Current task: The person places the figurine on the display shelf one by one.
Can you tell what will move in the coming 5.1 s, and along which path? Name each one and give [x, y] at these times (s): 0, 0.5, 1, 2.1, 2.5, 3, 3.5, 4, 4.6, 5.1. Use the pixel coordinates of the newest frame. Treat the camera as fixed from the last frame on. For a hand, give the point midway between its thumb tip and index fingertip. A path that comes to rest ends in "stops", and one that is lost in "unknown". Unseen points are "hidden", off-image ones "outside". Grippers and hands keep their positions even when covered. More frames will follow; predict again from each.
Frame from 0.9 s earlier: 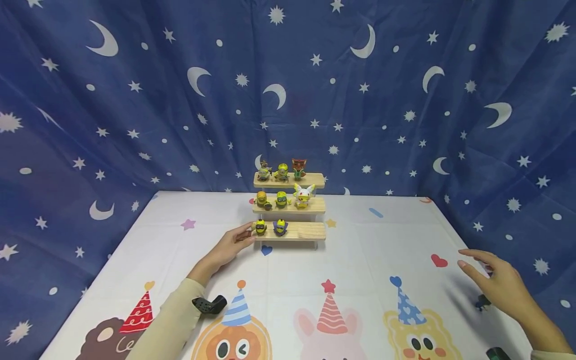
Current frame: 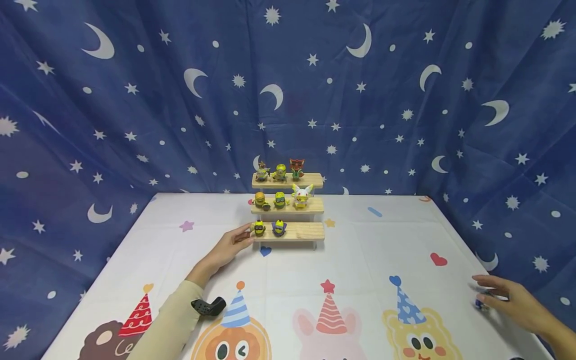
small blue and white figurine: [481, 303] [475, 298] [445, 273] [370, 237] [341, 230] [315, 229] [307, 229] stops
right hand: [472, 286] [470, 283] [446, 265] [367, 230] [338, 222] [310, 221] [301, 220] stops

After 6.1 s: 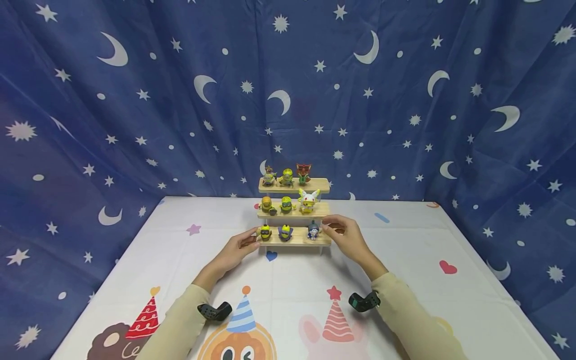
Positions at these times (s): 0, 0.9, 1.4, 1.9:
right hand: [321, 223] [336, 218] [341, 218] [341, 220]

